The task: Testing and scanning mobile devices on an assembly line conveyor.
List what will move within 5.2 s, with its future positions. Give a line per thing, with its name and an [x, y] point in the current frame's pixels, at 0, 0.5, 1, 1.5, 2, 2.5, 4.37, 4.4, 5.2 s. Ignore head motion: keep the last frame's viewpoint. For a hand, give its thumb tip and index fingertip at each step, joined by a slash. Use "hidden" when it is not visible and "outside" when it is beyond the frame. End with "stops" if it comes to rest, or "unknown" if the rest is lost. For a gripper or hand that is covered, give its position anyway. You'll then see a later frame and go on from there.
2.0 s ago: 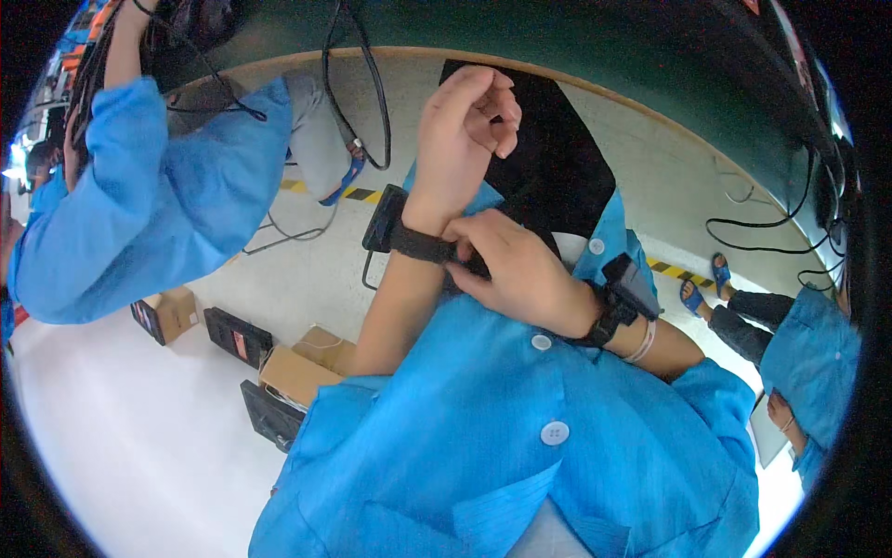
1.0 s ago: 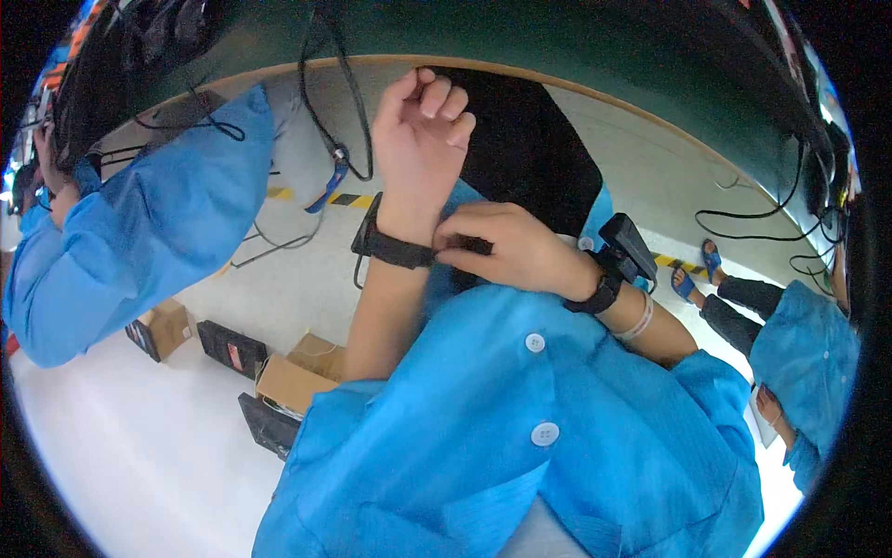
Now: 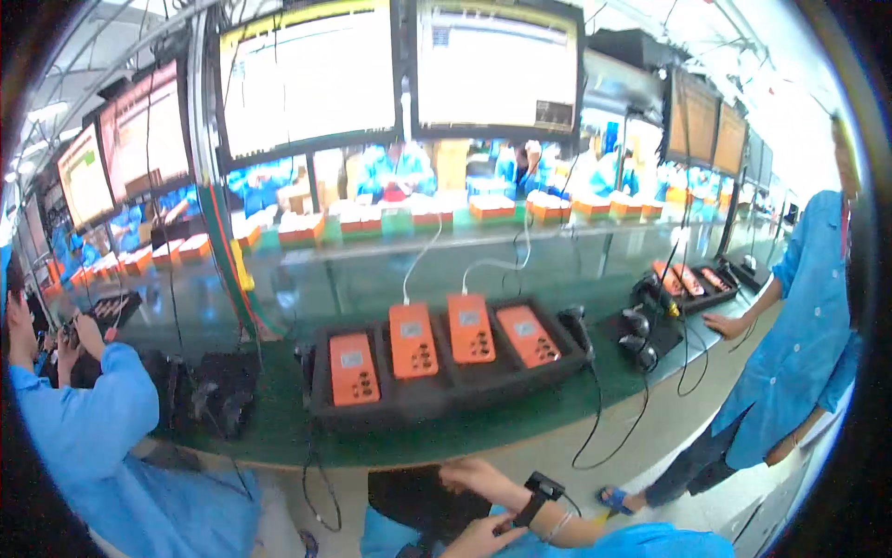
left hand: [527, 530]/[522, 521] [503, 517]/[508, 506] [499, 496]/[506, 483] [517, 499]/[512, 486] [499, 499]/[502, 492] [396, 440]/[393, 429] [383, 315]/[375, 319] [385, 315]/[379, 317] [391, 311]/[381, 322]
right hand: [444, 473]/[441, 480] [453, 460]/[446, 472] [426, 451]/[423, 457] [410, 454]/[410, 453] [430, 440]/[433, 438] [484, 414]/[488, 412] [522, 302]/[527, 299] [523, 304]/[526, 300] [512, 301]/[520, 301]

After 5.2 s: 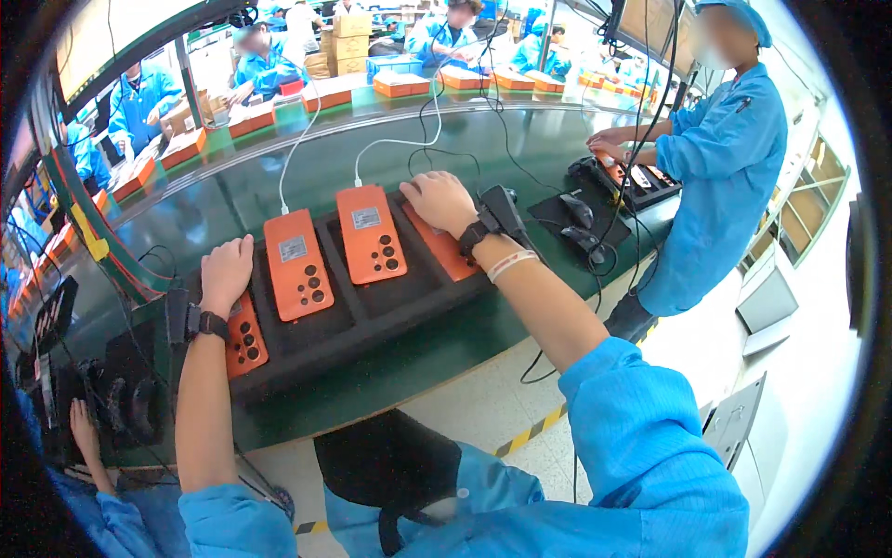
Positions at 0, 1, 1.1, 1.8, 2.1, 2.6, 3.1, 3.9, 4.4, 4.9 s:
orange smartphone: [371, 234] [371, 234] [371, 234] [371, 234] [371, 234] [391, 232] [391, 238] [397, 259] stops
white charging cable: [415, 144] [415, 144] [415, 144] [415, 144] [415, 144] [430, 150] [424, 141] [508, 153] stops
left hand: [249, 238]/[242, 254] [254, 247]/[251, 241] [266, 247]/[260, 250] [271, 237]/[265, 256] [271, 237]/[264, 253] [272, 236]/[268, 250] stops
right hand: [403, 192]/[415, 191] [411, 196]/[420, 191] [416, 198]/[429, 196] [421, 192]/[430, 191] [424, 192]/[430, 190] [373, 182]/[390, 192] [374, 174]/[376, 185] [386, 188]/[412, 199] stops

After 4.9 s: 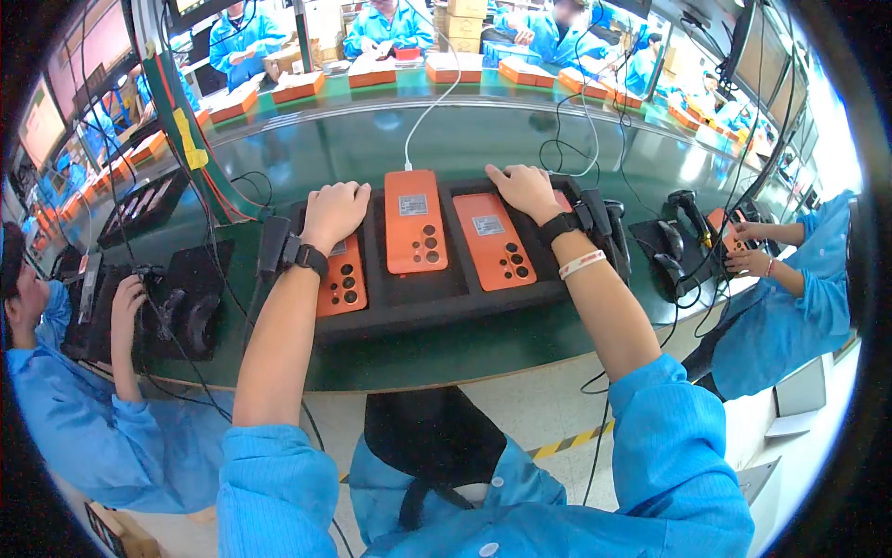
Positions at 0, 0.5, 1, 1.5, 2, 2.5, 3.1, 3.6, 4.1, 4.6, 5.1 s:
left hand: [365, 186]/[355, 201] [366, 186]/[355, 200] [365, 186]/[356, 199] [383, 189]/[372, 199] stops

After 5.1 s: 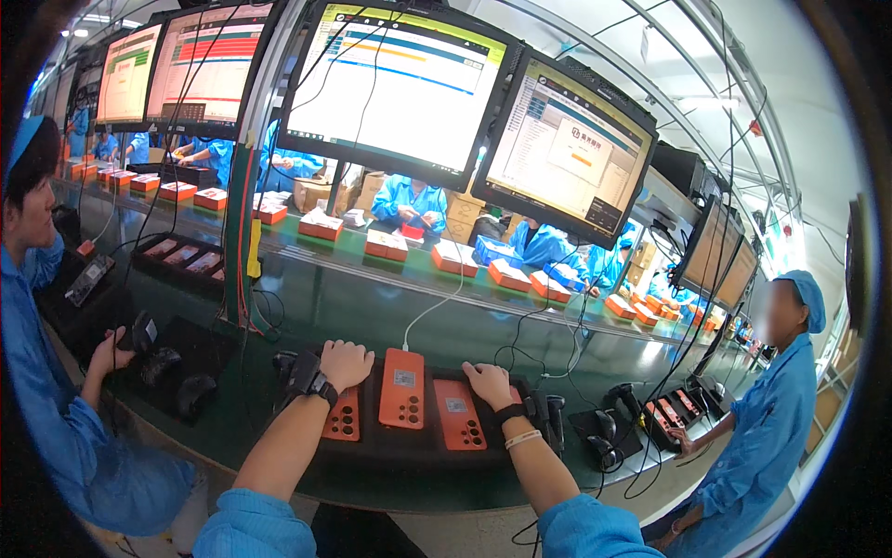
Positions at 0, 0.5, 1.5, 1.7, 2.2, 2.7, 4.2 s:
white charging cable: [438, 306] [438, 306] [438, 306] [438, 306] [447, 301] [446, 305] [433, 352]
black foam tray of phones: [184, 258] [184, 258] [184, 258] [184, 258] [184, 258] [184, 258] [273, 280]
left hand: [370, 354]/[357, 361] [380, 356]/[368, 361] [381, 357]/[370, 360] [377, 358]/[364, 360] [373, 355]/[360, 359] [334, 316]/[326, 314] [315, 291]/[306, 288]
right hand: [466, 365]/[474, 373] [474, 363]/[482, 373] [472, 363]/[481, 371] [434, 351]/[442, 352] [416, 341]/[411, 352] [407, 348]/[404, 356] [365, 403]/[356, 407]

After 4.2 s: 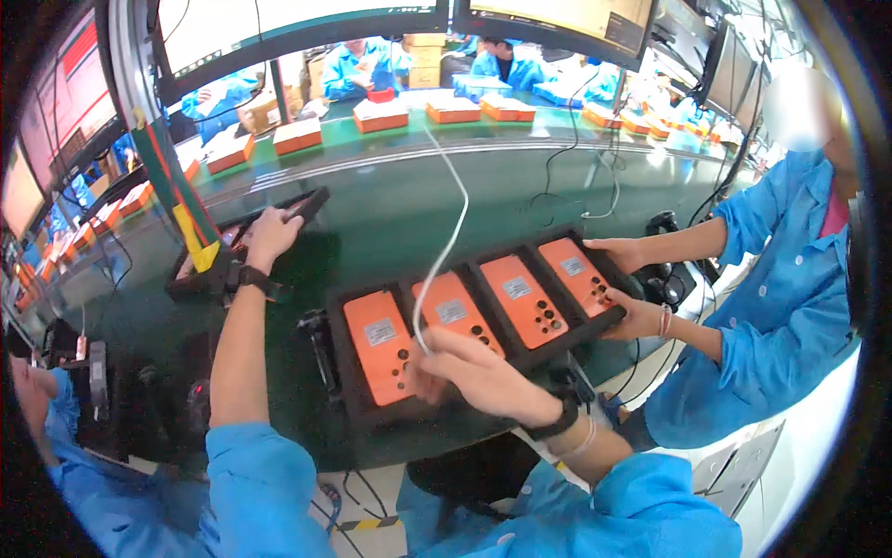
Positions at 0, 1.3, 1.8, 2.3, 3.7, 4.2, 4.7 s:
white charging cable: [459, 226] hidden [452, 187] stops
black foam tray of phones: [248, 243] [439, 249] [498, 282] [498, 337] [487, 349] stops
orange smartphone: hidden [525, 230] [588, 262] [590, 292] [590, 301] [581, 298] [581, 296]
orange smartphone: hidden [352, 250] [403, 283] [407, 360] [409, 372] stops
black barcode scanner: hidden hidden hidden [616, 264] [616, 286] hidden hidden
left hand: [300, 220]/[290, 220] [450, 290]/[445, 238] [473, 316]/[491, 291] [514, 393]/[502, 376] [580, 274]/[563, 262] [577, 293]/[577, 308] [576, 288]/[567, 283]
right hand: [428, 359]/[418, 366] [567, 231]/[561, 230] [623, 247]/[612, 239] [618, 280]/[612, 261] [611, 289]/[614, 298] [611, 205]/[604, 197] [598, 223]/[589, 220]

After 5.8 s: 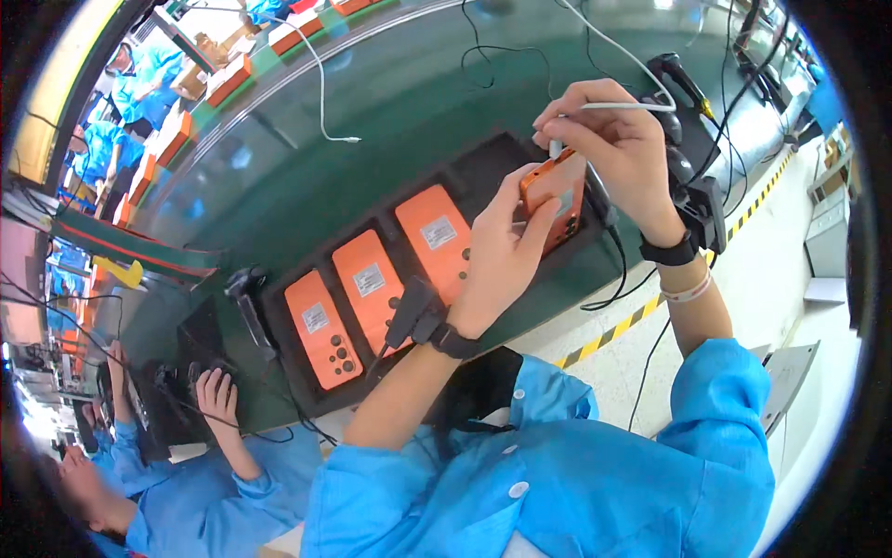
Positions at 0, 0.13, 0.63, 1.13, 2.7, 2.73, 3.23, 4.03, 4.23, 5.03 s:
white charging cable: [655, 86] [667, 91] hidden hidden [526, 67] stops
white charging cable: [321, 81] [321, 81] [321, 81] [321, 81] [237, 191] [240, 187] [243, 166] [260, 154] [272, 119] [146, 377]
orange smartphone: [555, 195] [558, 201] [511, 196] [473, 194] [488, 190] stops
orange smartphone: [322, 329] [322, 329] [322, 329] [322, 329] [322, 329] [322, 329] [322, 329] [322, 329] [323, 317] [295, 359]
black barcode scanner: [251, 307] [251, 307] [251, 307] [251, 307] [286, 371] [282, 368] [272, 375] [243, 339] [246, 352] [246, 352]
left hand: [556, 204]/[541, 168] [563, 201]/[554, 170] [456, 263]/[431, 233] [286, 344]/[257, 339] [313, 373]/[319, 381] [311, 369]/[318, 378] [302, 364]/[308, 371] [301, 325]/[266, 316] [346, 300]/[299, 291] [341, 338]/[245, 344]
right hand: [558, 132]/[557, 112] [574, 145]/[571, 126] unknown

